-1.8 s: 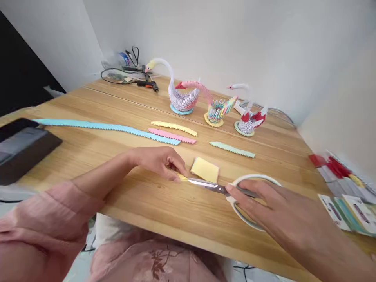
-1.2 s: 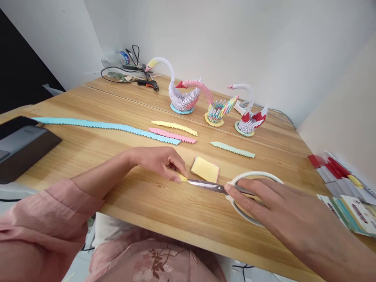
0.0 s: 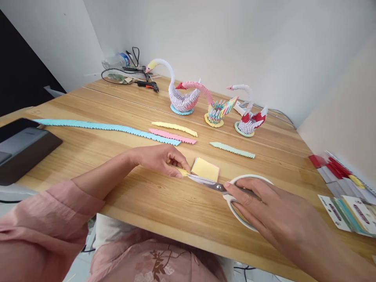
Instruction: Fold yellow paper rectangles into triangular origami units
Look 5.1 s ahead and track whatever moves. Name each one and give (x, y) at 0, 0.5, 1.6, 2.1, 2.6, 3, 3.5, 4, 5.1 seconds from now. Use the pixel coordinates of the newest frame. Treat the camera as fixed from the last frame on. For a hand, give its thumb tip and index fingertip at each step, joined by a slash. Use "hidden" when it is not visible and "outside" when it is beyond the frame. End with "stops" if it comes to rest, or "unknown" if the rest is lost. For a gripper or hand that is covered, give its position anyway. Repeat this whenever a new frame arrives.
white-handled scissors: (225, 190) (221, 190) (231, 181) (260, 190) stops
small folded yellow triangle unit: (183, 172) (183, 171) (183, 163) (181, 161) (181, 158) (180, 158) (179, 154) hidden hidden
yellow paper rectangle: (205, 170) (205, 170) (205, 170) (205, 170) (205, 170) (203, 166) (206, 170) (204, 155) (211, 159)
left hand: (181, 178)/(189, 176) (182, 178)/(189, 176) (181, 167)/(184, 166) (179, 166)/(184, 162) (181, 163)/(186, 154) (184, 162)/(186, 157) (194, 156)/(198, 150) (204, 149)/(196, 159) (208, 160)/(201, 170)
right hand: (246, 201)/(226, 187) (236, 201)/(222, 187) (248, 194)/(233, 176) (268, 210)/(260, 198) (238, 230)/(233, 230) (208, 177)/(204, 175) (221, 171)/(214, 174) (226, 159)/(222, 149) (220, 162)/(219, 159)

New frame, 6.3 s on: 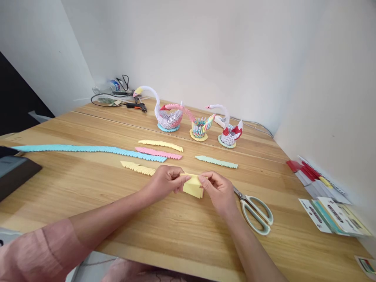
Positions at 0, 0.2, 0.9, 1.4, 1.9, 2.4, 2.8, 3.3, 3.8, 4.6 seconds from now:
yellow paper rectangle: (192, 177) (192, 178) (188, 178) (194, 176) (192, 173) (187, 168) (187, 175) (193, 175) stops
left hand: (190, 177)/(181, 189) (191, 176)/(181, 189) (193, 180)/(186, 187) (189, 174)/(181, 182) (188, 171)/(179, 178) (187, 167)/(183, 175) (188, 172)/(182, 181) (185, 180)/(186, 190) (191, 179)/(188, 190) (192, 172)/(192, 184)
right hand: (199, 177)/(198, 181) (200, 176)/(199, 181) (199, 178)/(197, 183) (193, 178)/(195, 168) (202, 175)/(200, 165) (195, 178)/(196, 172) (198, 182)/(188, 178) (194, 177)/(196, 181) (195, 178)/(196, 171) (198, 176)/(195, 177)

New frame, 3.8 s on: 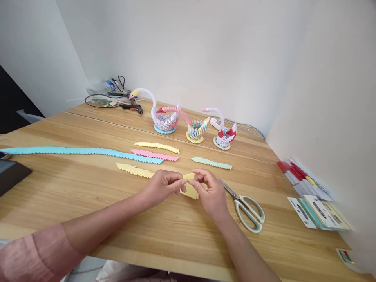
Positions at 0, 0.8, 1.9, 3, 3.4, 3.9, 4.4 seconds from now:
left hand: (187, 180)/(185, 192) (189, 174)/(188, 186) (184, 179)/(186, 188) (183, 179)/(179, 187) (187, 182)/(182, 188) (187, 183)/(171, 189) (186, 176)/(186, 180)
right hand: (192, 180)/(192, 173) (194, 178)/(192, 179) (188, 175)/(185, 175) (185, 177)/(185, 180) (193, 170)/(191, 174) (188, 173)/(186, 177) (191, 175)/(191, 173)

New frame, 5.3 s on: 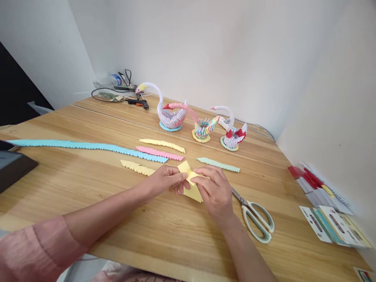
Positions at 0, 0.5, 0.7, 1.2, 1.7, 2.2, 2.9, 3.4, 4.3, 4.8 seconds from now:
yellow paper rectangle: (187, 172) (187, 172) (187, 174) (187, 175) (186, 173) (192, 175) (187, 182) (188, 182) (192, 183) (192, 182)
left hand: (190, 173)/(190, 186) (189, 179)/(188, 188) (190, 182)/(190, 192) (192, 185)/(189, 192) (193, 183)/(186, 191) (192, 180)/(184, 187) (189, 175)/(185, 185) stops
right hand: (200, 179)/(192, 181) (195, 175)/(195, 178) (195, 174)/(196, 177) (194, 173)/(196, 177) (193, 177)/(191, 171) (192, 178)/(191, 169) (199, 179)/(190, 179) (200, 177)/(190, 178) (191, 178)/(193, 180) (193, 178)/(195, 181)

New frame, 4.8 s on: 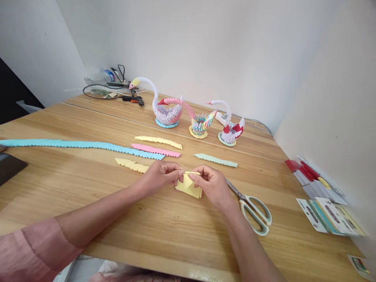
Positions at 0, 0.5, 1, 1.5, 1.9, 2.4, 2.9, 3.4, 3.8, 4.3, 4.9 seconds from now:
yellow paper rectangle: (189, 179) (188, 177) (186, 180) (185, 180) (186, 177) (187, 181) (188, 168) (186, 167) (189, 169) stops
right hand: (190, 174)/(193, 177) (194, 169)/(192, 167) (195, 174)/(189, 174) (198, 175)/(187, 177) (201, 170)/(192, 162) (192, 172)/(192, 179) (195, 169)/(195, 170) (193, 173)/(190, 175) (194, 168)/(192, 175) (191, 169)/(193, 175) (191, 169)/(193, 177)

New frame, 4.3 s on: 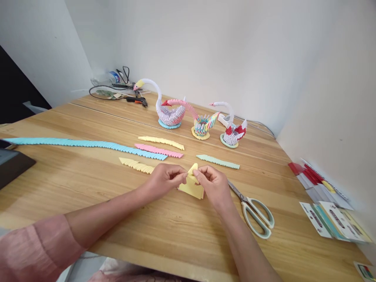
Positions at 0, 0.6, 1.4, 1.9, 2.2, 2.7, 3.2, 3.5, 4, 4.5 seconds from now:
right hand: (193, 169)/(195, 175) (193, 169)/(195, 177) (193, 171)/(197, 178) (189, 172)/(191, 174) (206, 162)/(197, 172) (195, 169)/(196, 174) (193, 170)/(197, 176) (194, 169)/(198, 178) (193, 169)/(196, 178) (190, 175)/(194, 177)

